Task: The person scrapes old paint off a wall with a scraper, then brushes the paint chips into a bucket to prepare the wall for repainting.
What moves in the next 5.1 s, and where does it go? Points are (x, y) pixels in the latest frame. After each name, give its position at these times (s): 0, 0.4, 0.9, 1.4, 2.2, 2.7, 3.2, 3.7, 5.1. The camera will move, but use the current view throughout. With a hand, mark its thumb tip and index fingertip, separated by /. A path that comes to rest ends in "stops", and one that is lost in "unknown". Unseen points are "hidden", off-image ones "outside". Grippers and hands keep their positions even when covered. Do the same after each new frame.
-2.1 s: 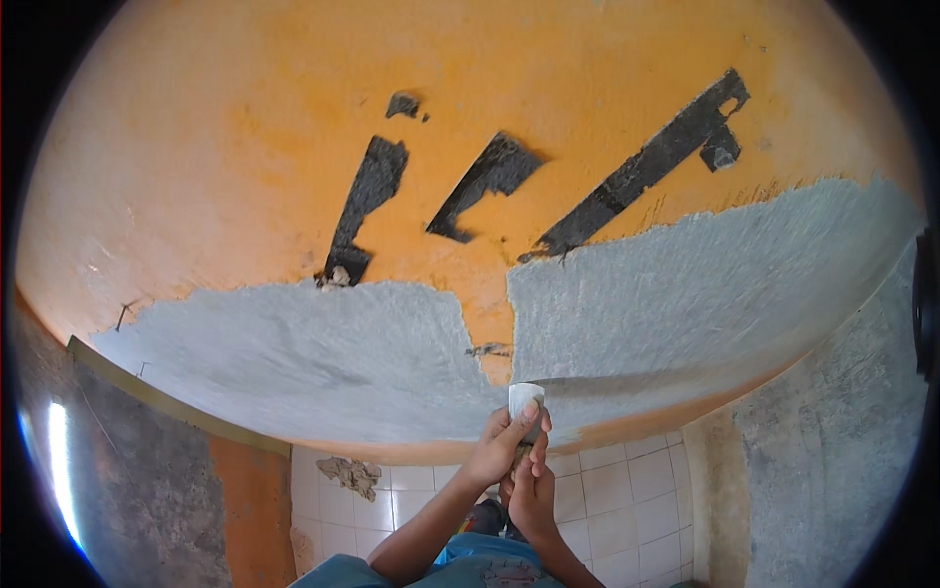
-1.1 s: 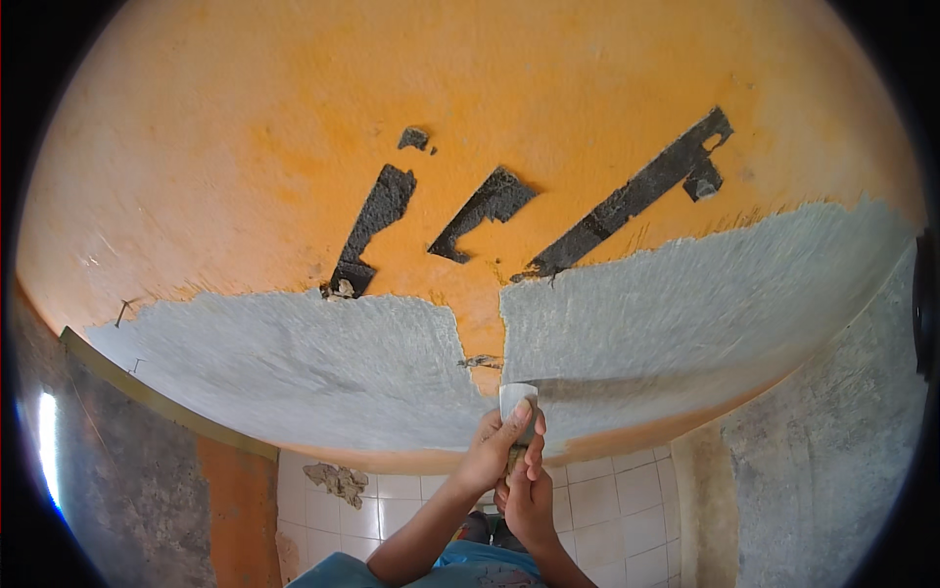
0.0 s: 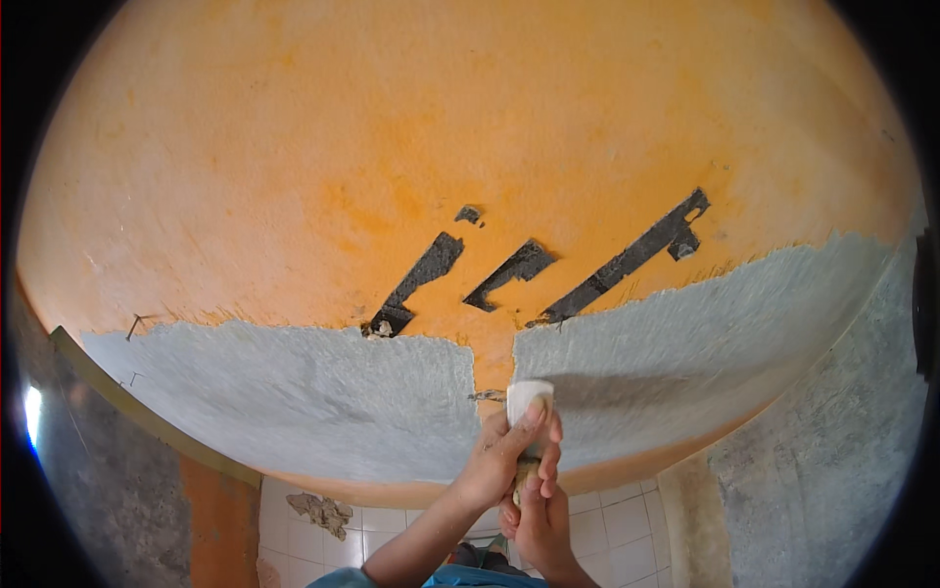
metal paint scraper with pale yellow handle: (529, 444) (531, 440) (534, 428) (546, 419) (343, 421) (296, 417) (271, 416) (289, 417) (290, 417)
left hand: (532, 398)/(554, 431) (540, 388)/(561, 425) (546, 369)/(570, 411) (550, 352)/(577, 396) (310, 383)/(379, 410) (280, 371)/(329, 401) (268, 372)/(308, 411) (271, 368)/(320, 408) (285, 364)/(314, 405)
right hand: (532, 472)/(513, 487) (538, 467)/(518, 476) (541, 458)/(518, 476) (548, 459)/(520, 458) (353, 453)/(349, 453) (294, 446)/(298, 456) (263, 463)/(268, 462) (286, 452)/(293, 469) (286, 457)/(289, 468)

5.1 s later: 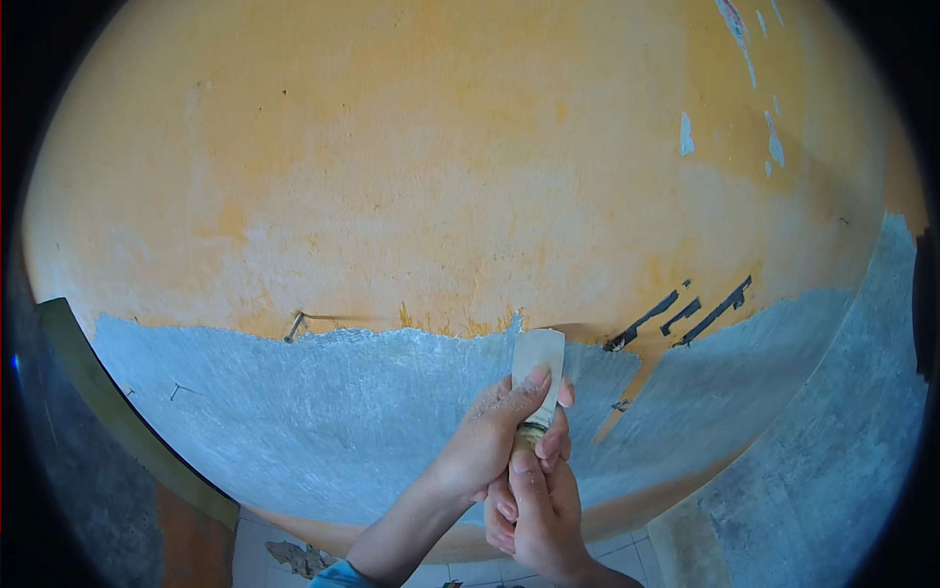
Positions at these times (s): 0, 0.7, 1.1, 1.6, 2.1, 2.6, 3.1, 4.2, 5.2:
metal paint scraper with pale yellow handle: (532, 417) (538, 411) (539, 404) (543, 390) (540, 395) (545, 435) (541, 426) (533, 430) (539, 424)
left hand: (538, 372)/(561, 402) (541, 372)/(563, 402) (542, 369)/(563, 399) (547, 346)/(569, 377) (543, 356)/(565, 390) (508, 425)/(523, 411) (403, 429)/(355, 386) (396, 431)/(343, 393) (395, 432)/(342, 394)
right hand: (525, 455)/(509, 471) (529, 450)/(519, 460) (527, 450)/(511, 461) (535, 436)/(520, 451) (529, 443)/(516, 456) (546, 467)/(560, 423) (552, 456)/(556, 405) (537, 457)/(543, 406) (547, 459)/(547, 411)

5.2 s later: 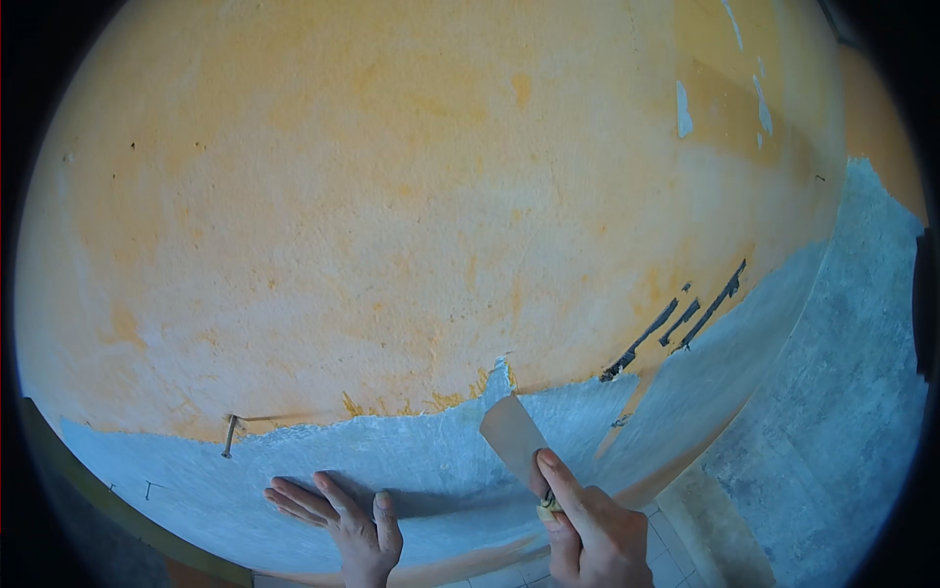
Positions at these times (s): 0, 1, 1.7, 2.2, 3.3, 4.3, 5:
metal paint scraper with pale yellow handle: (539, 479) (534, 476) (538, 481) (518, 489) (520, 482) (519, 483) (513, 484)
left hand: (379, 498)/(311, 474) (376, 496)/(311, 471) (376, 492)/(314, 469) (376, 494)/(313, 472) (515, 444)/(546, 454) (522, 428)/(548, 434) (513, 427)/(536, 432)
right hand: (555, 514)/(547, 465) (552, 511)/(549, 456) (566, 492)/(506, 488) (558, 485)/(534, 548) (552, 539)/(515, 490) (548, 538)/(532, 473) (549, 532)/(504, 540)

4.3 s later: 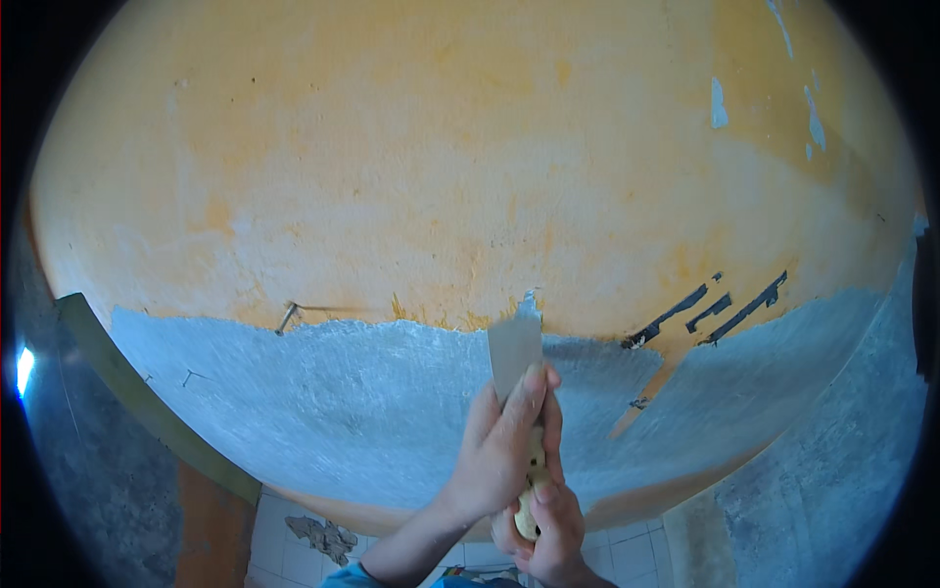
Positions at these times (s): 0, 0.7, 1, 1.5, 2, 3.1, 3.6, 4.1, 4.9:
left hand: (539, 365)/(562, 380) (531, 363)/(553, 377) (534, 353)/(555, 367) (536, 357)/(557, 369) (538, 359)/(558, 368) (533, 396)/(553, 404) (544, 367)/(560, 404) (549, 368)/(563, 405) (541, 358)/(555, 395)
right hand: (537, 483)/(543, 424) (539, 477)/(498, 477) (547, 474)/(527, 417) (537, 472)/(542, 412) (541, 472)/(543, 411) (540, 480)/(534, 454) (543, 480)/(522, 496) stops

